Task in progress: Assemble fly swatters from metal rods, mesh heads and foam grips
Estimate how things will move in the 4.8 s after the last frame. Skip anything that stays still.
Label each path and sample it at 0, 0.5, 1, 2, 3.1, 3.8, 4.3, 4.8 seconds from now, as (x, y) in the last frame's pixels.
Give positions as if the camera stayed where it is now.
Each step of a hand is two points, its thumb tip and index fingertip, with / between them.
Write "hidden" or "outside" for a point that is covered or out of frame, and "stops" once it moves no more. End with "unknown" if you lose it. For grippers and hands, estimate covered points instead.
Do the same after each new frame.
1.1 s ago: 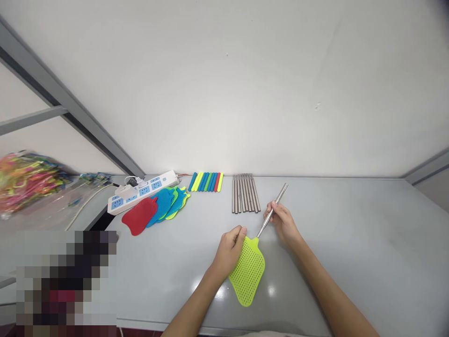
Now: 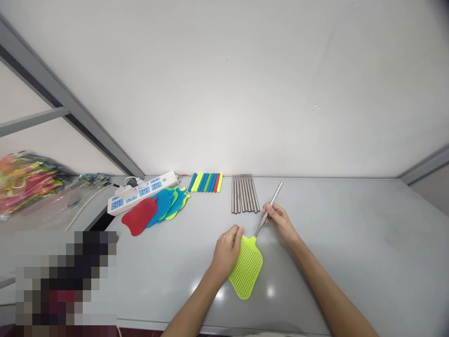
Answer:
neon yellow-green mesh swatter head: (246, 268) (241, 269) (235, 264) (237, 232) (237, 240) (237, 242) (236, 242) (232, 233)
silver metal rod: (269, 209) (266, 210) (263, 211) (285, 205) (272, 194) (273, 195) (274, 196) (278, 192)
left hand: (242, 230)/(236, 243) (240, 230)/(235, 243) (235, 228)/(232, 240) (233, 221)/(238, 218) (234, 229)/(239, 222) (237, 229)/(244, 227) (236, 230)/(243, 229) (229, 224)/(232, 214)
right hand: (268, 207)/(265, 213) (266, 208)/(260, 215) (263, 211)/(257, 218) (291, 197)/(289, 202) (282, 166)/(288, 185) (282, 168)/(288, 189) (284, 168)/(289, 190) (292, 163)/(294, 177)

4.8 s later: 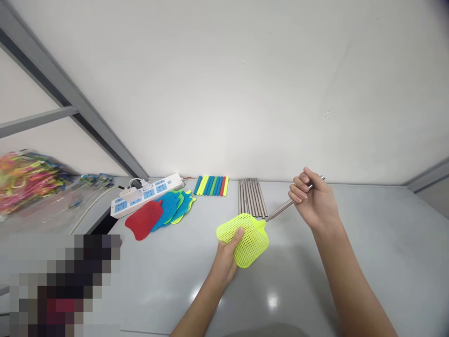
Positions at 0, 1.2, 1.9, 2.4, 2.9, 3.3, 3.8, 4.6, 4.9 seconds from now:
neon yellow-green mesh swatter head: (243, 240) (242, 243) (241, 242) (240, 242) (240, 242) (238, 241) (238, 241) (268, 240) (351, 252)
silver metal rod: (295, 198) (292, 203) (291, 201) (290, 202) (289, 202) (287, 202) (285, 200) (296, 178) (319, 171)
left hand: (241, 230)/(242, 219) (242, 232)/(243, 225) (239, 231)/(241, 222) (239, 230)/(239, 221) (239, 229)/(239, 221) (239, 229)/(240, 221) (237, 228)/(240, 221) (221, 220)/(228, 210) (238, 204)/(235, 196)
right hand: (309, 169)/(312, 183) (307, 175)/(313, 194) (304, 176)/(310, 194) (304, 176)/(309, 194) (303, 176)/(307, 194) (303, 175)/(306, 194) (301, 176)/(300, 185) (290, 186)/(276, 189) (325, 176)/(303, 172)

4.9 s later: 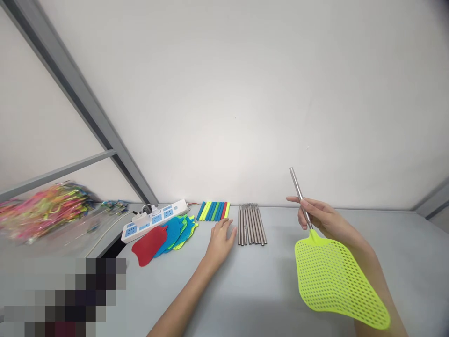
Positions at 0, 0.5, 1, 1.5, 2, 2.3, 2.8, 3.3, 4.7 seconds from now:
neon yellow-green mesh swatter head: (335, 278) (388, 270) (405, 168) (393, 179) (382, 174) (359, 174) (339, 187) (326, 181) (312, 175)
silver metal rod: (301, 198) (321, 190) (314, 196) (305, 198) (303, 206) (292, 208) (274, 206) (270, 209) (271, 210)
neon yellow-green foam grip: (227, 211) (227, 211) (230, 214) (227, 226) (225, 232) (227, 231) (243, 241) (247, 239) (250, 240)
left hand: (237, 230)/(235, 221) (242, 220)/(241, 218) (242, 226)/(244, 226) (237, 255)/(239, 241) (228, 238)/(224, 231) (230, 239)/(226, 222) (247, 251)/(242, 227) (249, 250)/(240, 225) (250, 249)/(250, 231)
right hand: (304, 202)/(289, 198) (331, 188)/(315, 185) (328, 195)/(315, 196) (321, 193)/(306, 194) (318, 196)/(304, 203) (305, 197)/(292, 206) (286, 199)/(274, 202) (282, 199)/(270, 205) (278, 200)/(271, 207)

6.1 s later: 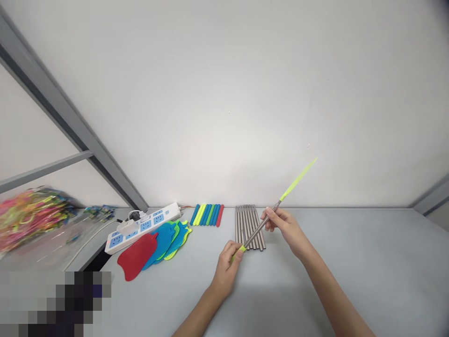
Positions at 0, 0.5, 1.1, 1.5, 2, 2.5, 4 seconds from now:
neon yellow-green mesh swatter head: (298, 179) (274, 185) (252, 190) (276, 201) (270, 205) (270, 212) (301, 234)
silver metal rod: (261, 226) (255, 232) (246, 232) (265, 245) (261, 250) (260, 256) (278, 272)
neon yellow-green foam grip: (239, 253) (245, 254) (242, 263) (257, 278) (255, 281) (254, 287) (259, 303)
left hand: (242, 250)/(250, 252) (244, 252)/(249, 264) (239, 250)/(249, 268) (253, 264)/(264, 285) (251, 265)/(261, 287) (250, 269)/(260, 292) (265, 279)/(273, 303)
right hand: (268, 209)/(263, 221) (254, 222)/(251, 234) (257, 216)/(245, 221) (271, 207)/(258, 211) (266, 213)/(257, 225) (264, 222)/(265, 240) (287, 241)/(289, 260)

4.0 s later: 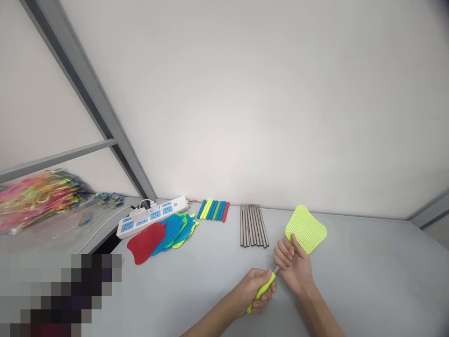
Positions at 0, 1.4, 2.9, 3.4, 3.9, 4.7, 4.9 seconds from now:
neon yellow-green mesh swatter head: (306, 230) (283, 195) (288, 195) (283, 200) (282, 200) (277, 195) (269, 197)
silver metal rod: (282, 263) (261, 234) (264, 229) (255, 236) (255, 234) (262, 235) (261, 238)
neon yellow-green foam grip: (263, 289) (255, 258) (252, 249) (245, 255) (245, 254) (251, 267) (255, 271)
left hand: (270, 269)/(276, 291) (254, 263)/(254, 277) (249, 250)/(251, 265) (241, 255)/(240, 275) (241, 250)/(240, 272) (250, 252)/(256, 275) (255, 259)/(261, 279)
right hand: (292, 236)/(293, 253) (262, 206)/(269, 224) (271, 200)/(269, 213) (262, 207)/(265, 227) (262, 207)/(263, 225) (262, 206)/(263, 221) (258, 212)/(260, 226)

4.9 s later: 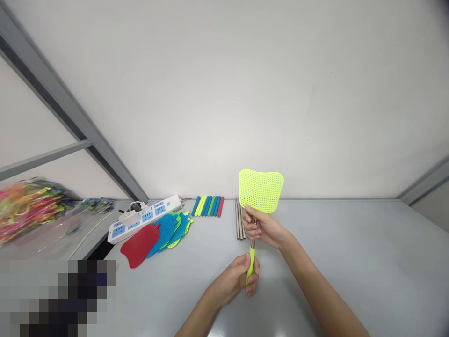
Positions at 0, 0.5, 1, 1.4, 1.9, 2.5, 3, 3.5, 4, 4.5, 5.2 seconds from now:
neon yellow-green mesh swatter head: (260, 190) (260, 192) (261, 191) (269, 191) (268, 193) (263, 195) (265, 192) (264, 191) (259, 194) (251, 196) (244, 191)
silver metal rod: (253, 233) (249, 236) (249, 236) (250, 237) (249, 237) (253, 248) (252, 242) (252, 238) (249, 239) (247, 241) (241, 233)
neon yellow-green foam grip: (250, 265) (244, 261) (245, 251) (242, 250) (240, 253) (249, 269) (249, 258) (248, 252) (246, 256) (247, 256) (239, 252)
left hand: (250, 253)/(257, 272) (243, 254)/(246, 270) (247, 251)/(246, 264) (247, 250)/(245, 261) (246, 250)/(244, 262) (246, 266)/(241, 285) (246, 255)/(247, 275) (252, 254)/(250, 269) (251, 256)/(252, 270) (251, 258)/(252, 270) (244, 249)/(248, 253)
right hand: (249, 206)/(252, 221) (240, 213)/(249, 228) (244, 207)/(248, 223) (247, 207)/(253, 224) (246, 209)/(251, 226) (244, 214)/(258, 241) (246, 207)/(251, 228) (247, 205)/(252, 224) (244, 209)/(249, 226) (238, 214)/(244, 230) (246, 209)/(234, 214)

